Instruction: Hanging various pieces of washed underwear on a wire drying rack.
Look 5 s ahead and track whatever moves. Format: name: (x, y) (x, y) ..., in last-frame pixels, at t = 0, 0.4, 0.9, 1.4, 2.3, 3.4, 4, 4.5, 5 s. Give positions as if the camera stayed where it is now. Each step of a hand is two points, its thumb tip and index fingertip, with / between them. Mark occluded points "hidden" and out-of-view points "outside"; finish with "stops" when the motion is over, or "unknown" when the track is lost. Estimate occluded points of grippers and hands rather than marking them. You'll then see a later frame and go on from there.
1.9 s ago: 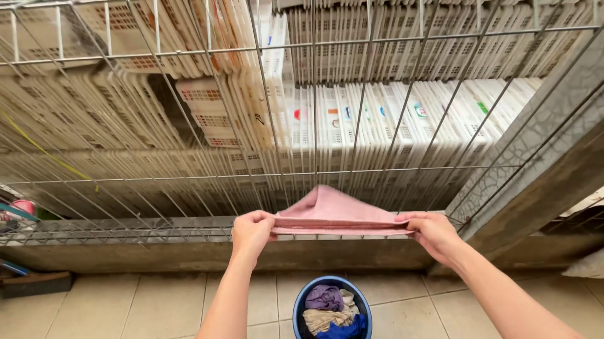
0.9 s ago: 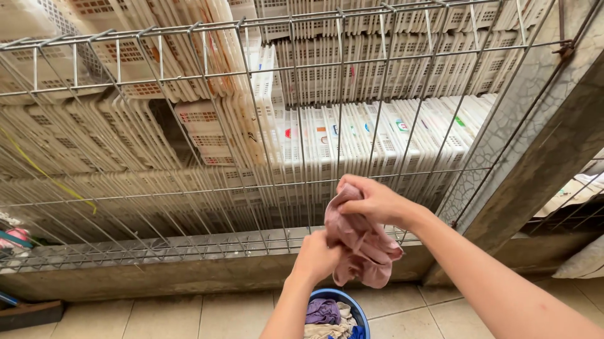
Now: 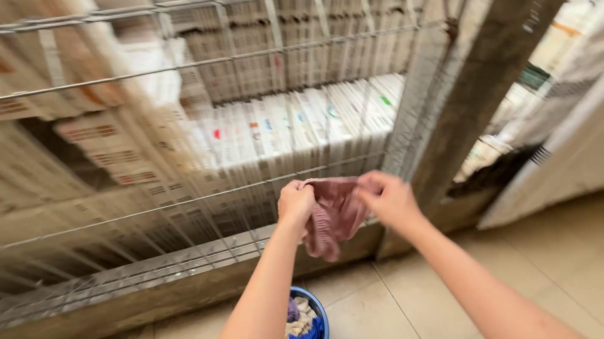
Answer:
pink underwear: (332, 215) (401, 157) (386, 85) (384, 66) (373, 62) (380, 62) (382, 52) stops
left hand: (306, 189)/(310, 190) (374, 155)/(376, 151) (381, 58)/(375, 68) (345, 65)/(354, 74) (361, 39)/(363, 37) (378, 44)/(374, 41) (373, 55)/(370, 57) (373, 35)/(359, 32) (367, 64)/(364, 55)
right hand: (358, 195)/(358, 188) (401, 101)/(399, 93) (388, 39)/(386, 32) outside (359, 77)/(390, 70) (399, 64)/(399, 69) (397, 13)/(398, 5) (389, 35)/(400, 15) outside/(396, 18)

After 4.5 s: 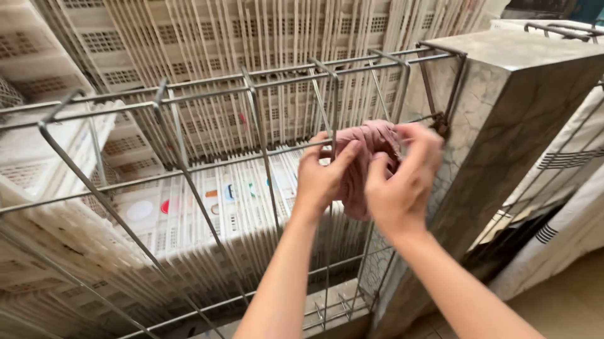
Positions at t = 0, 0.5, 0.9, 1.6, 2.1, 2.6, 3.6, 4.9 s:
pink underwear: (365, 162) (367, 162) (378, 158) (350, 163) (369, 158) (374, 161) (393, 157) (347, 323)
left hand: (354, 143)/(334, 133) (347, 176)/(343, 163) (367, 155)/(347, 140) (357, 194)/(354, 191) (347, 190)/(349, 170) (351, 189)/(346, 177) (365, 131)/(356, 128) (410, 266)/(396, 264)
right hand: (376, 153)/(393, 131) (374, 99)/(385, 122) (386, 120)/(403, 115) (370, 141)/(369, 103) (361, 190)/(389, 186) (383, 193)/(404, 180) (426, 97)/(414, 104) outside/(416, 306)

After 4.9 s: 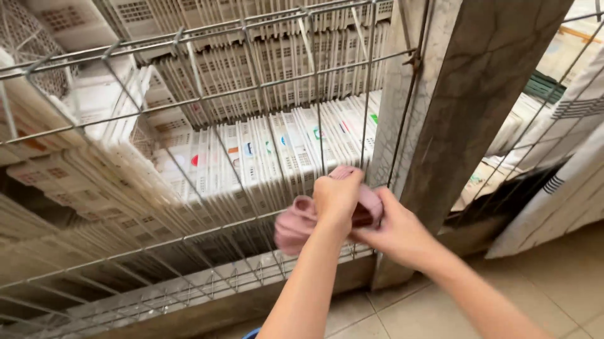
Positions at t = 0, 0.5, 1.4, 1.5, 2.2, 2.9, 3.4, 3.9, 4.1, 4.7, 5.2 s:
pink underwear: (310, 218) (358, 213) (342, 214) (359, 195) (375, 209) (386, 227) (370, 222) (363, 193) (376, 168) (388, 240) (353, 203)
left hand: (359, 175)/(354, 178) (310, 158)/(313, 162) (355, 148)/(351, 134) (362, 188)/(359, 181) (332, 131)/(338, 134) (307, 165)/(315, 150) (294, 152)/(291, 160) (285, 168)/(261, 147) (257, 135)/(250, 126) (336, 217)/(328, 198) (297, 228)/(291, 218)
right hand: (350, 232)/(366, 210) (402, 206)/(392, 184) (372, 141)/(356, 157) (375, 112)/(355, 130) (421, 200)/(406, 199) (431, 203)/(432, 188) (453, 181)/(460, 198) (472, 132)/(474, 114) (498, 90)/(458, 108) (437, 207)/(433, 175) (422, 171)/(416, 157)

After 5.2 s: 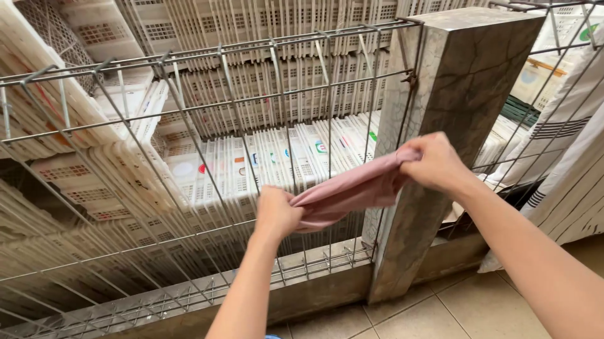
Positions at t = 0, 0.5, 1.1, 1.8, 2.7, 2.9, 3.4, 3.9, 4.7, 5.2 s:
pink underwear: (351, 191) (357, 115) (351, 106) (362, 56) stops
purple underwear: (256, 337) (256, 337) (256, 337) (256, 337) (256, 337) (256, 337) (256, 330) (257, 335) (243, 264) (306, 197)
left hand: (303, 214)/(297, 206) (355, 162)/(345, 145) (354, 123)/(328, 106) (325, 151)/(324, 145) outside outside outside/(254, 334) outside/(255, 335) (214, 293)/(219, 275) (313, 229)/(313, 200)
right hand: (408, 166)/(403, 154) (368, 67)/(374, 53) (327, 77)/(326, 74) (349, 56)/(331, 52) (268, 337)/(276, 336) outside (262, 337)/(263, 328) (257, 333)/(259, 330) (271, 210)/(274, 205) (302, 131)/(294, 130)

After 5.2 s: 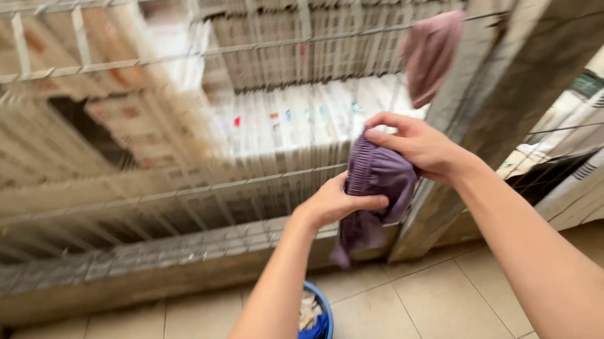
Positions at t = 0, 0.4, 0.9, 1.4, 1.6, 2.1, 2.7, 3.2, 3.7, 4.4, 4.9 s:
purple underwear: (376, 186) (432, 187) (415, 177) (391, 170) (385, 168) (373, 161) (380, 59) (375, 42) (371, 64) (362, 78) (366, 86)
left hand: (382, 213)/(374, 188) (430, 114)/(433, 128) (414, 133)/(414, 132) (392, 112)/(379, 114) (368, 118)/(356, 138) (367, 104)/(365, 106) (366, 6)/outside outside (356, 36)/(350, 31) (378, 44)/(371, 46) (375, 59)/(370, 31)
right hand: (377, 131)/(367, 129) (480, 99)/(486, 106) (447, 141)/(406, 163) (398, 144)/(383, 153) (396, 141)/(379, 146) (381, 125)/(367, 127) (376, 51)/(370, 44) (364, 45)/(364, 49) (369, 66)/(365, 64) (366, 90)/(361, 79) (364, 89)/(358, 88)

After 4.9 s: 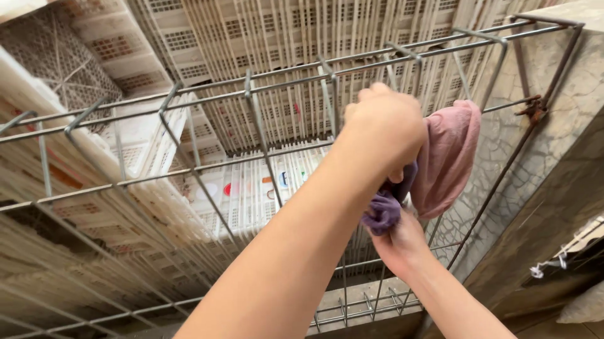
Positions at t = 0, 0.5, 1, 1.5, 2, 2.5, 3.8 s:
purple underwear: (387, 202) (394, 180) (395, 178) (388, 159) (395, 159) (383, 187) (396, 174)
left hand: (398, 167)/(388, 127) (371, 166)/(380, 152) (390, 124)/(390, 120) (377, 195)/(348, 178) (381, 194)/(367, 190) (380, 199)/(366, 197) (361, 195)/(373, 188)
right hand: (384, 198)/(374, 192) (379, 199)/(379, 187) (373, 207)/(371, 197) (384, 205)/(379, 193) (403, 221)/(388, 207) (360, 140)/(393, 126) (375, 165)/(365, 128)

